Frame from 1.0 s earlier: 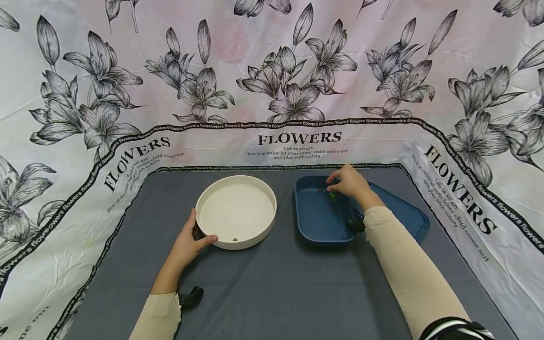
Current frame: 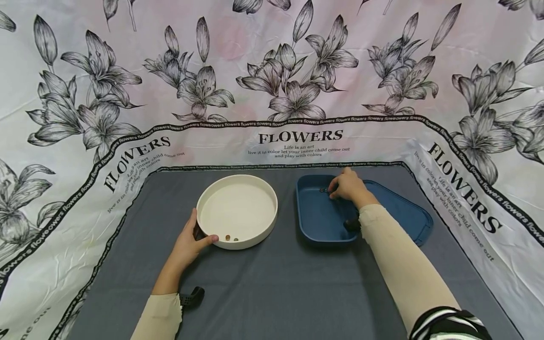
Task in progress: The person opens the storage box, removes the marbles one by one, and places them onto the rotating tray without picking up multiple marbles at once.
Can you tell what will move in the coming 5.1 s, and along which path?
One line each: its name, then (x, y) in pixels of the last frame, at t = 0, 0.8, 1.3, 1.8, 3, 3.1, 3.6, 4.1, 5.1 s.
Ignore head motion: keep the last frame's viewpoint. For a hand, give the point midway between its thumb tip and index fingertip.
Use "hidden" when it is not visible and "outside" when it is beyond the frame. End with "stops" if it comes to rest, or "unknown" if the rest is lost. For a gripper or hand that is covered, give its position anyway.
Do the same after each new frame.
olive glass marble: hidden (331, 182) (324, 174) (308, 174) (261, 180) (258, 183) (246, 192) (242, 197) (236, 234)
right hand: (334, 194) (335, 180) (328, 170) (310, 169) (268, 174) (266, 176) (255, 187) (249, 192) (278, 174)

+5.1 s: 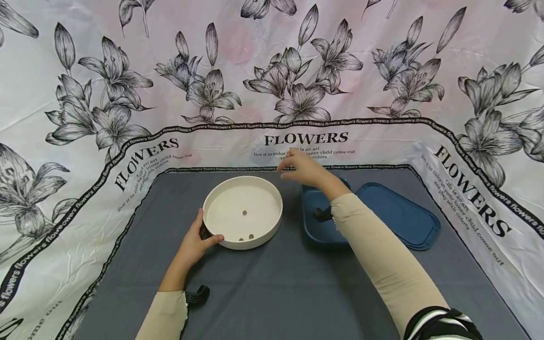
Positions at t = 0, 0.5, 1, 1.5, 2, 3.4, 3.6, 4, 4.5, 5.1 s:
pale green glass marble: hidden hidden hidden hidden hidden (329, 183) (328, 183) (325, 181) (314, 178) (288, 181)
right hand: (283, 175) (310, 173) (328, 178) (332, 186) (334, 190) (330, 183) (328, 182) (324, 180) (314, 178) (291, 179)

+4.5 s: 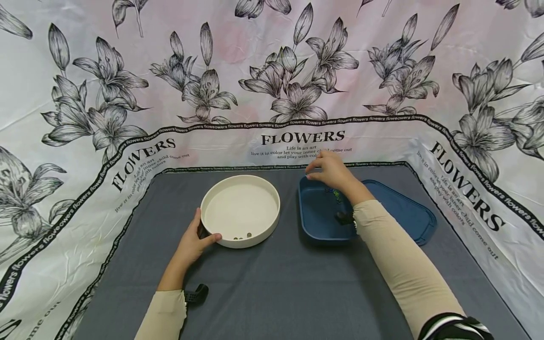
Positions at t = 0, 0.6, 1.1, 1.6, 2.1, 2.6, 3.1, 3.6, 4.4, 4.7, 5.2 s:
pale green glass marble: (307, 175) (284, 176) (266, 178) (254, 184) (226, 231) stops
right hand: (310, 176) (288, 178) (270, 180) (258, 185) (251, 191) (265, 181) (298, 176) (321, 176) (332, 186) stops

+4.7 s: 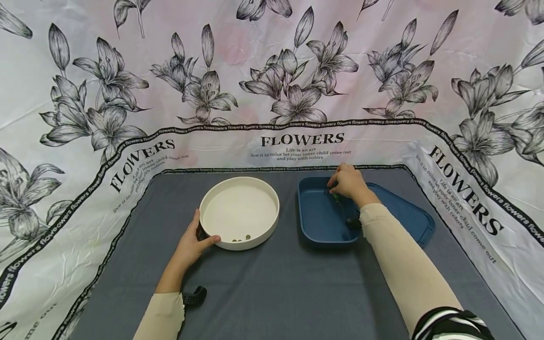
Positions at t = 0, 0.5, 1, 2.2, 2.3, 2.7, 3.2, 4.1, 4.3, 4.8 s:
blue glass marble: hidden hidden (327, 192) (314, 170) (310, 168) (292, 168) (263, 175) (231, 192) (229, 217) (229, 217)
right hand: (332, 190) (332, 193) (333, 193) (313, 169) (309, 168) (290, 168) (261, 178) (243, 194) (243, 195) (263, 185)

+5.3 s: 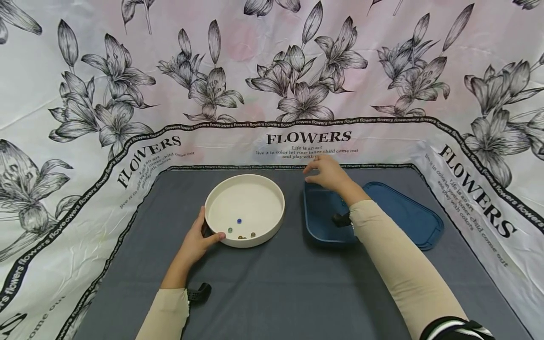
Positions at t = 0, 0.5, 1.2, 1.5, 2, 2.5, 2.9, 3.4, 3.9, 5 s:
red glass marble: hidden hidden hidden hidden (332, 193) (329, 183) (325, 176) (313, 181) (292, 185) (240, 192)
right hand: (308, 177) (329, 177) (336, 188) (336, 190) (336, 192) (333, 182) (328, 177) (314, 180) (296, 183) (255, 189)

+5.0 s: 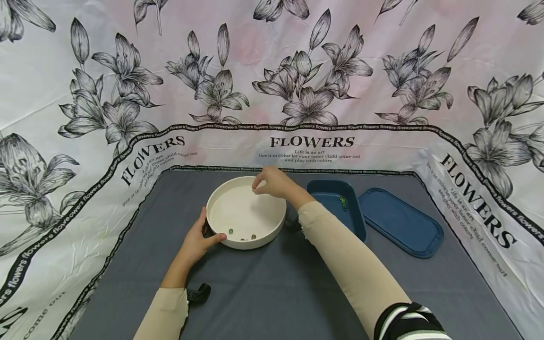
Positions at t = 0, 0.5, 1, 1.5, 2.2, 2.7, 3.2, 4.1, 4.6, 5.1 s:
red glass marble: (254, 191) (238, 239) stops
dark glass marble: hidden hidden hidden hidden hidden hidden hidden (341, 198) (342, 185) (342, 177)
right hand: (258, 190) (255, 192) (280, 177) (307, 174) (339, 181) (343, 190) (343, 193) (344, 197) (345, 185) (346, 178)

